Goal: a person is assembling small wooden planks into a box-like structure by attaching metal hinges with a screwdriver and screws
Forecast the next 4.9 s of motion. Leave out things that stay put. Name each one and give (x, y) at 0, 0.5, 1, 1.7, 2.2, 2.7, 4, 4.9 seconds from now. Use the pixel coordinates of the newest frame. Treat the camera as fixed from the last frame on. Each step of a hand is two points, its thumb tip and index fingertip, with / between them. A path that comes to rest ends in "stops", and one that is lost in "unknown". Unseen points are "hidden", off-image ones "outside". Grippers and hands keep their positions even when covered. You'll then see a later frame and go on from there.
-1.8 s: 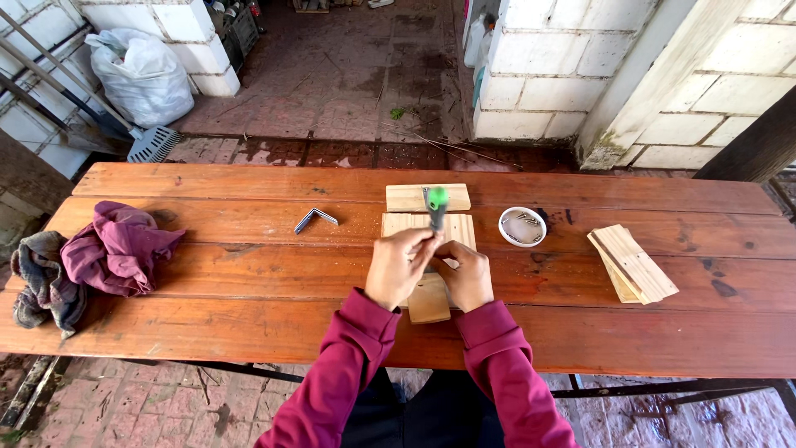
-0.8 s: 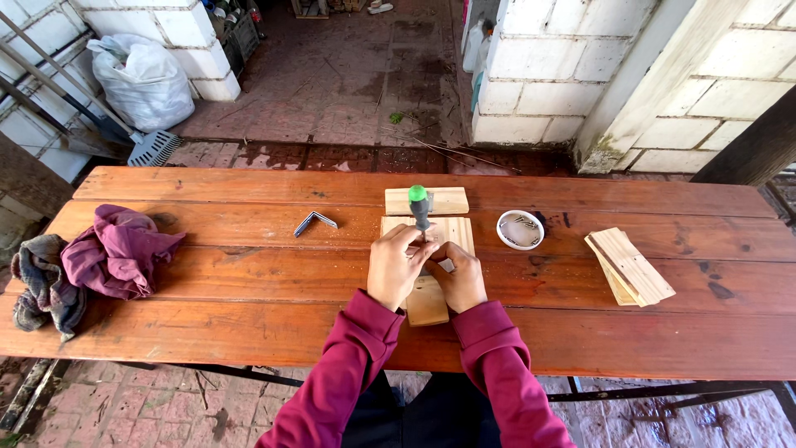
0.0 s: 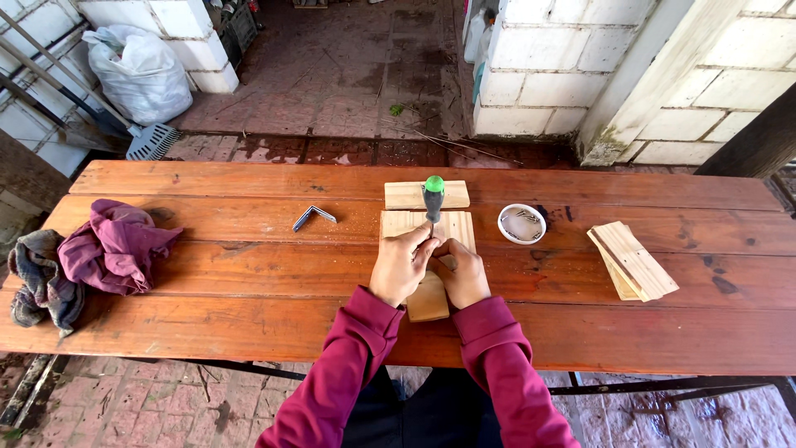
green and black screwdriver: (433, 214) (428, 216) (427, 219) (445, 217) (443, 213) (438, 220) (416, 220) (433, 223)
left hand: (432, 241)/(436, 219) (437, 243)/(443, 234) (434, 243)/(439, 238) (425, 252)/(430, 221) (409, 278)/(413, 255) (407, 275)/(412, 245) (422, 260)/(423, 262) (419, 258)/(418, 252)
right hand: (430, 260)/(437, 254) (438, 187)/(423, 170) (427, 204)/(420, 182) (440, 182)/(470, 193) (433, 173)/(431, 179) (446, 173)/(439, 186) (410, 190)/(405, 207) (412, 191)/(423, 184)

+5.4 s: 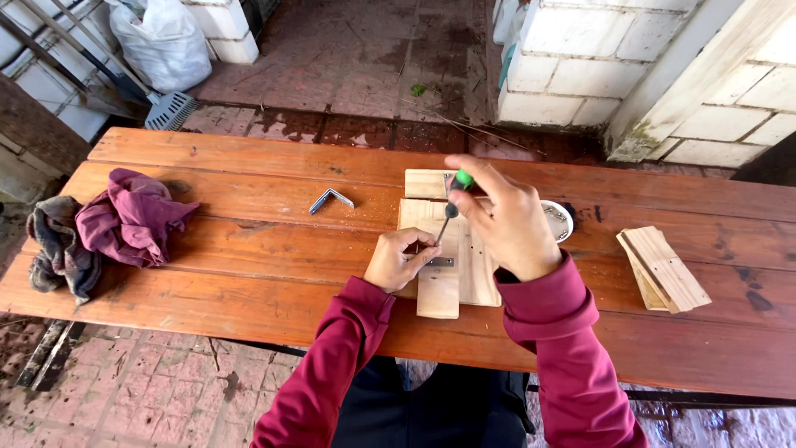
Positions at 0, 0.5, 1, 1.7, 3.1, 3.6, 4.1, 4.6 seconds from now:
green and black screwdriver: (451, 209) (446, 219) (451, 204) (501, 229) (464, 226) (478, 227) (472, 220) (479, 217)
left hand: (439, 249)/(439, 243) (426, 261)/(433, 234) (427, 259)/(433, 244) (427, 263)/(437, 244) (428, 261)/(434, 246) (454, 238)/(474, 235) (470, 242)/(469, 261) (472, 243)/(462, 263)
right hand: (459, 191)/(454, 155) (424, 199)/(429, 191) (439, 177)/(456, 175) (560, 194)/(513, 212) (482, 201)/(447, 212) (511, 196)/(460, 206) (501, 123)/(466, 127) (481, 143)/(462, 105)

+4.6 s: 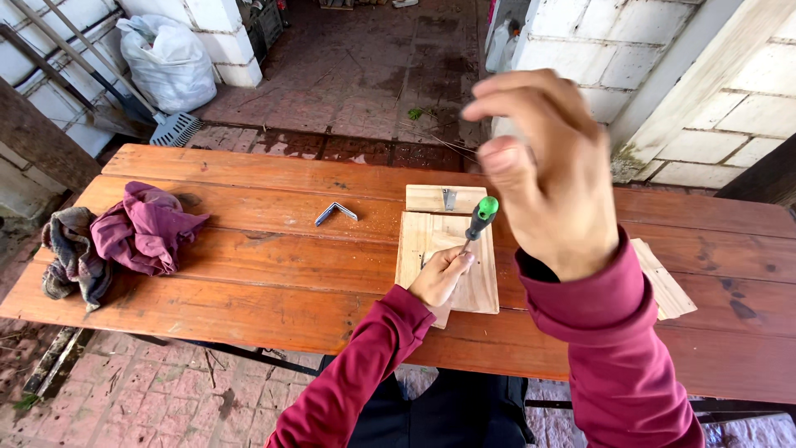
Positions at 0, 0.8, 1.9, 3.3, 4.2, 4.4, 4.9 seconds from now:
green and black screwdriver: (475, 229) (469, 239) (458, 226) (501, 247) (480, 237) (474, 232) (470, 229)
left hand: (469, 253)/(460, 272) (469, 260)/(459, 276) (460, 258)/(471, 261) (426, 272)/(430, 261) (421, 256)/(441, 249) (446, 253)/(454, 244) (451, 277)/(453, 265)
right hand: (480, 151)/(462, 123) (465, 196)/(462, 230) (458, 191)/(442, 230) (551, 215)/(514, 227) (518, 198)/(487, 223) (487, 189)/(467, 199) (473, 192)/(466, 209)

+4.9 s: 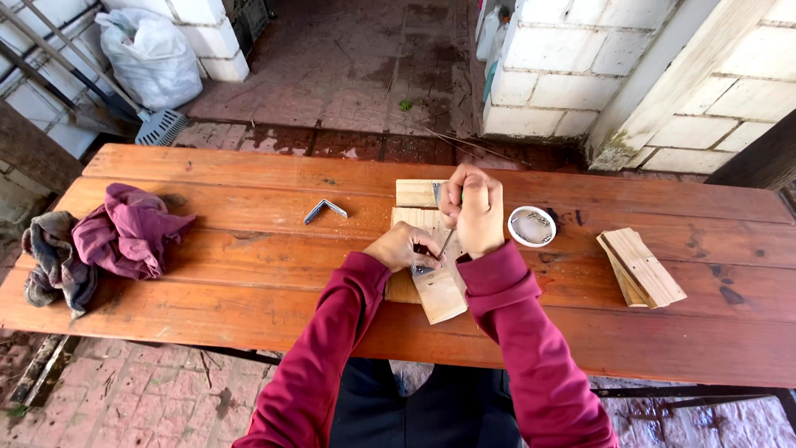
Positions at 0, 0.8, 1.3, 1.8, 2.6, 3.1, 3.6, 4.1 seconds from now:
green and black screwdriver: (458, 221) (461, 227) (474, 232) (449, 234) (451, 232) (424, 223) (421, 226) (441, 226)
left hand: (442, 270)/(444, 257) (441, 267)/(446, 256) (405, 273)/(413, 258) (417, 278)/(410, 270) stops
right hand: (460, 183)/(454, 200) (488, 179)/(468, 193) (509, 194)/(490, 213) (462, 193)/(453, 220) (491, 180)/(458, 204) (430, 172)/(420, 205) (425, 231)/(421, 213) (429, 227)/(460, 203)

